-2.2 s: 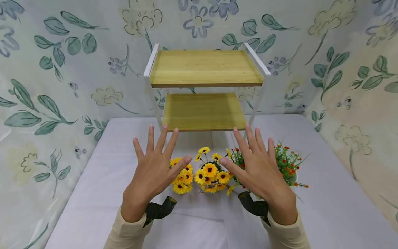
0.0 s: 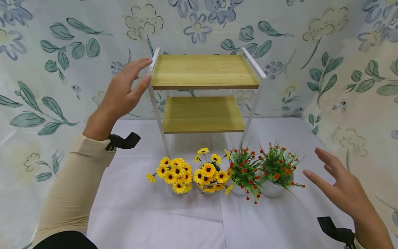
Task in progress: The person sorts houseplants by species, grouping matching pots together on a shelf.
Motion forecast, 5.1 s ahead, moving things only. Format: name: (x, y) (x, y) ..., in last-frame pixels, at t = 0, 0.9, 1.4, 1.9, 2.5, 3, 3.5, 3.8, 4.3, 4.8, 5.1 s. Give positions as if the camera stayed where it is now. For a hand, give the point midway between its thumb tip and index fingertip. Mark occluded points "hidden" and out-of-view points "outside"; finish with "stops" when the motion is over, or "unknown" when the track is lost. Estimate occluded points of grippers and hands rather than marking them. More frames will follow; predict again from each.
ribbed white pot with orange-red flowers: (277, 172) (277, 172) (277, 172) (277, 172) (278, 168) (276, 167) (281, 168) (289, 165) (298, 156) (302, 147) (301, 137)
right hand: (316, 160) (304, 172) (294, 178) (287, 174) (282, 173) (281, 171) (289, 170) (297, 167) (305, 160) (311, 150) (312, 142)

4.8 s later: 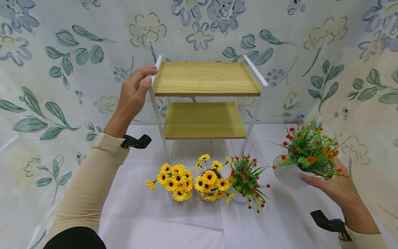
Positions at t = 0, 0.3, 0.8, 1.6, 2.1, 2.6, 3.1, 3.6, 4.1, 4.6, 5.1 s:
ribbed white pot with orange-red flowers: (305, 157) (306, 148) (306, 132) (299, 82) (275, 55) (247, 42) (219, 38) (200, 39) (185, 45) (178, 46) (176, 47)
right hand: (314, 158) (314, 150) (316, 131) (310, 84) (287, 59) (254, 45) (226, 41) (205, 42) (191, 46) (184, 46) (186, 44)

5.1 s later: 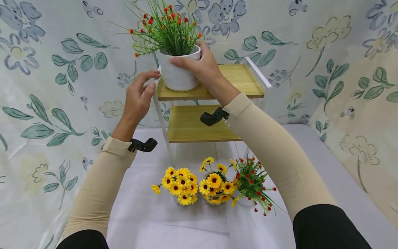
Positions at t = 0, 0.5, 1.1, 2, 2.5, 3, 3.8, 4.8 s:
right hand: (187, 48) (188, 49) (199, 49) (254, 93) (279, 120) (286, 141) (282, 160) (265, 182)

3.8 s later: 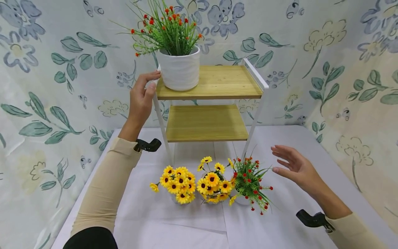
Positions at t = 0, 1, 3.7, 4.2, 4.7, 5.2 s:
round white pot with red flowers: (248, 182) (248, 182) hidden hidden (268, 153) (273, 139)
right hand: (278, 159) (262, 181) unknown

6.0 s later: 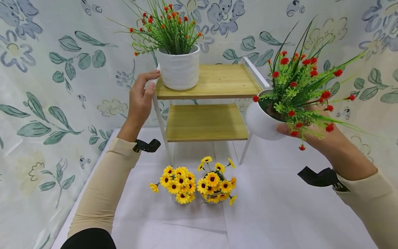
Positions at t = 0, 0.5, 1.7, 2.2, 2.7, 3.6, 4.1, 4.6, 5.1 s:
round white pot with red flowers: (282, 104) (275, 75) (246, 49) (239, 48) (236, 51) stops
right hand: (286, 99) (276, 76) (248, 55) (244, 54) (241, 58) (239, 59) (240, 59) (245, 61) (261, 64)

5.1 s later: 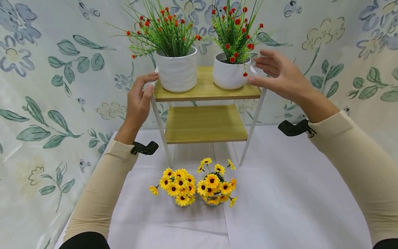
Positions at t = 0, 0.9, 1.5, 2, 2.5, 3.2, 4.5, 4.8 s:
right hand: (258, 65) (274, 101) (261, 142) (247, 161) (246, 172) (238, 185) (222, 191) (221, 189)

